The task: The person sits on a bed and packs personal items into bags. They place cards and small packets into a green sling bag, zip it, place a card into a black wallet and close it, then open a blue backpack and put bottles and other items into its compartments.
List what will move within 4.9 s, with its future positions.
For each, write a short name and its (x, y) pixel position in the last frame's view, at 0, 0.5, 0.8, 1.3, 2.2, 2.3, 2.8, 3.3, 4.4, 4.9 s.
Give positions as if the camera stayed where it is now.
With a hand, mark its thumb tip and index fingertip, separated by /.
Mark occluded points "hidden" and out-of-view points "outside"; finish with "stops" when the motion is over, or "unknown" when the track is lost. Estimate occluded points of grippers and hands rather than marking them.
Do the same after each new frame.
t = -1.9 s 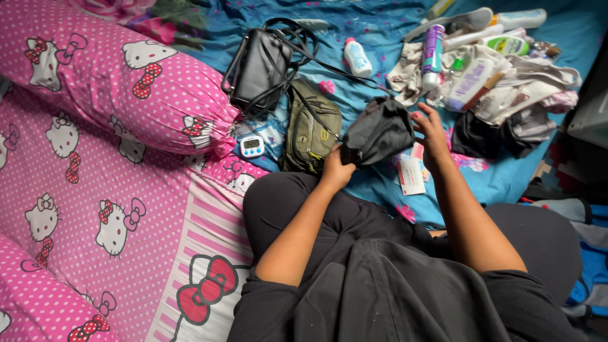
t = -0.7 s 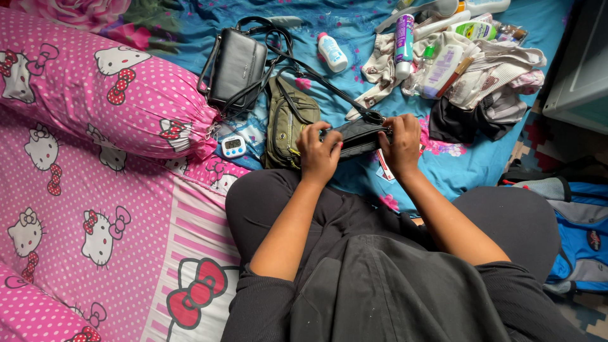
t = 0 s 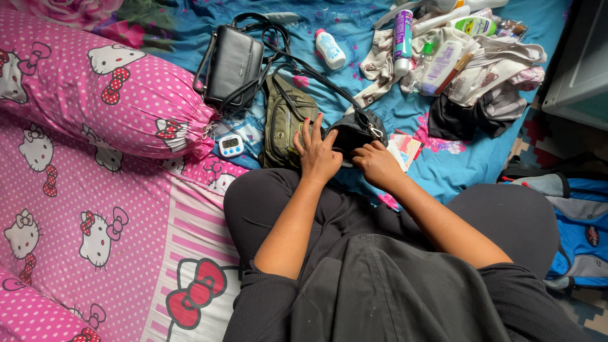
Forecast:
white card with red stripe: (397, 156) (397, 156) (397, 156) (391, 152) (407, 157) (410, 161) (395, 139) (414, 132) (399, 139) (407, 123)
left hand: (331, 152)/(336, 133) (340, 160)/(334, 149) (335, 148)/(330, 146) (336, 149)/(331, 146) (336, 148)/(330, 147) (336, 148)/(330, 147) (336, 148)/(330, 148) (336, 148)/(332, 145) (336, 149)/(336, 141) (341, 154)/(341, 143)
right hand: (362, 163)/(356, 162) (367, 170)/(361, 167) (408, 139)/(398, 131) (382, 164)/(417, 128) (409, 164)/(402, 138) (419, 164)/(410, 137) (405, 145)/(401, 125) (413, 135)/(420, 125) (411, 151)/(407, 138) (406, 133)/(403, 118)

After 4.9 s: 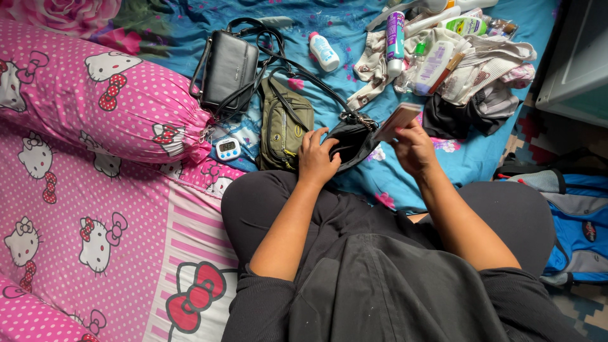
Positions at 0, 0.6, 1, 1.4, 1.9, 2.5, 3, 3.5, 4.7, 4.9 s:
white card with red stripe: (398, 123) (343, 160) (352, 150) (360, 140) (370, 128) (409, 141) (404, 131) (351, 151) hidden hidden
left hand: (337, 155)/(336, 144) (327, 152)/(337, 138) (329, 152)/(340, 139) (327, 150)/(338, 138) (327, 149)/(336, 139) (323, 147)/(333, 138) (324, 148)/(333, 138) (326, 154)/(336, 133) stops
right hand: (400, 133)/(397, 119) (358, 157)/(349, 152) (357, 149)/(356, 148) (354, 150)/(351, 147) (383, 132)/(383, 122) (414, 147)/(421, 134) (410, 140)/(415, 129) (363, 150)/(359, 145) (399, 150)/(414, 136) (408, 148)/(421, 136)

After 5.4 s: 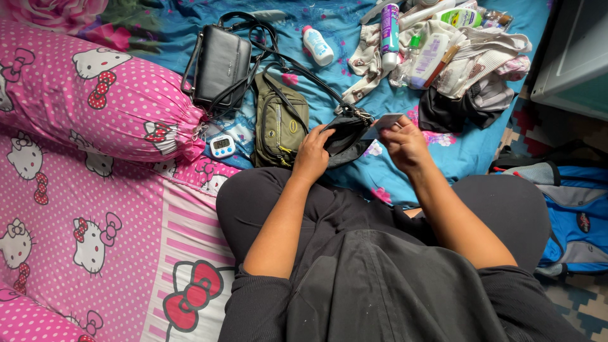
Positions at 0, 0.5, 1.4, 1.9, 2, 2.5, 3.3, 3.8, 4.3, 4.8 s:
pink and cream card: (392, 137) (392, 137) (401, 135) (390, 121) (365, 133) hidden hidden hidden hidden hidden
pink patterned card: hidden (390, 139) (390, 139) (390, 139) (390, 139) (390, 139) (392, 134) (394, 135) (362, 135) hidden
right hand: (384, 132)/(386, 118) (344, 152)/(342, 149) (397, 147)/(415, 128) (398, 126)/(398, 119) (383, 135)/(379, 129) (346, 153)/(342, 147) (389, 143)/(415, 117) (406, 144)/(405, 119) (385, 136)/(376, 130) (342, 156)/(340, 154)

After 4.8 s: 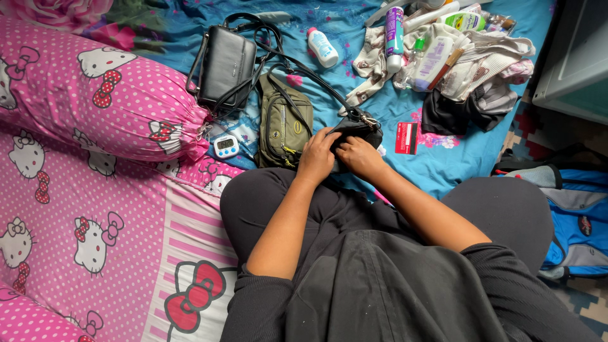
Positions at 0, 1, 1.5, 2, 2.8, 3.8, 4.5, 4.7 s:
small black fabric sling bag: (354, 135) (350, 138) (345, 138) (349, 140) (364, 131) (367, 128) (355, 139) (348, 144)
red card with black stripe: (407, 138) (400, 137) (355, 136) hidden hidden hidden hidden hidden
left hand: (329, 150)/(339, 133) (331, 148)/(330, 128) (332, 152)/(332, 129) (332, 173)/(340, 131) (343, 162)/(335, 113) (335, 143)/(331, 142) (324, 142)/(318, 140) (314, 137)/(310, 135)
right hand: (345, 156)/(343, 154) (405, 137)/(410, 112) (368, 140)/(365, 133) (351, 153)/(346, 143) (349, 159)/(340, 141) (356, 154)/(352, 128) (385, 123)/(387, 120) (386, 126)/(386, 127)

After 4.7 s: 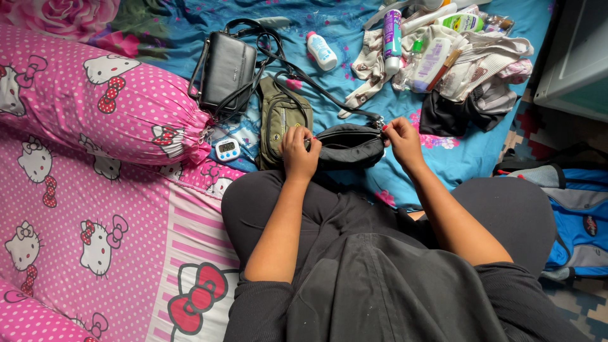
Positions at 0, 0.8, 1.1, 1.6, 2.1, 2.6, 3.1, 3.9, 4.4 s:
small black fabric sling bag: (349, 146) (345, 154) (362, 146) (350, 145) (357, 139) (292, 127) stops
left hand: (315, 139)/(311, 137) (378, 133)/(371, 128) (358, 136)/(348, 135) (318, 136)/(303, 126) (338, 143)/(334, 137) (275, 138)/(268, 137) (238, 141)/(236, 137) (247, 107)/(235, 106) (248, 114)/(226, 102)
right hand: (386, 128)/(387, 129) (389, 131)/(390, 132) (397, 129)/(397, 130) (398, 126)/(399, 125) (367, 135)/(380, 111) (301, 143)/(292, 121) (266, 140)/(263, 135) (265, 113)/(261, 101) (299, 107)/(295, 86)

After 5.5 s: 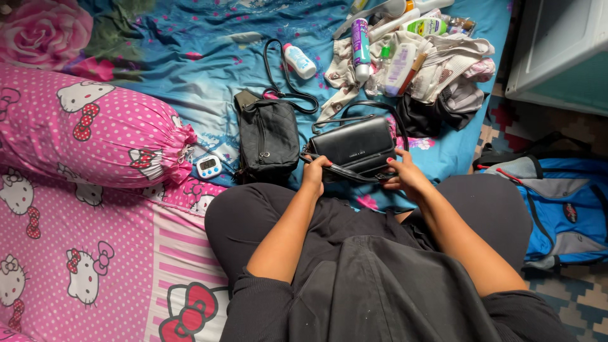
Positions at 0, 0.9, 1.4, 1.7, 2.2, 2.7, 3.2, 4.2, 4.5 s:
black leather flap handbag: (353, 147) (354, 145) (355, 141) (358, 148) (361, 152) (367, 154) (372, 155) (365, 154) (365, 151)
slim brown cosmetic tube: (411, 74) (411, 74) (411, 74) (411, 74) (411, 74) (411, 74) (411, 74) (423, 75) (424, 77)
left hand: (327, 162)/(320, 156) (332, 159)/(329, 150) (338, 162)/(317, 135) (334, 158)/(310, 125) (331, 152)/(318, 140) (332, 154)/(332, 141) (348, 168)/(338, 134) (350, 170)/(348, 137) (347, 178)/(349, 133)
right hand: (390, 160)/(394, 152) (360, 150)/(356, 129) (368, 123)/(367, 118) (366, 140)/(369, 135) (368, 149)/(373, 144) (383, 124)/(393, 124) (384, 110)/(385, 115) (417, 93)/(430, 79) (416, 92)/(432, 83)

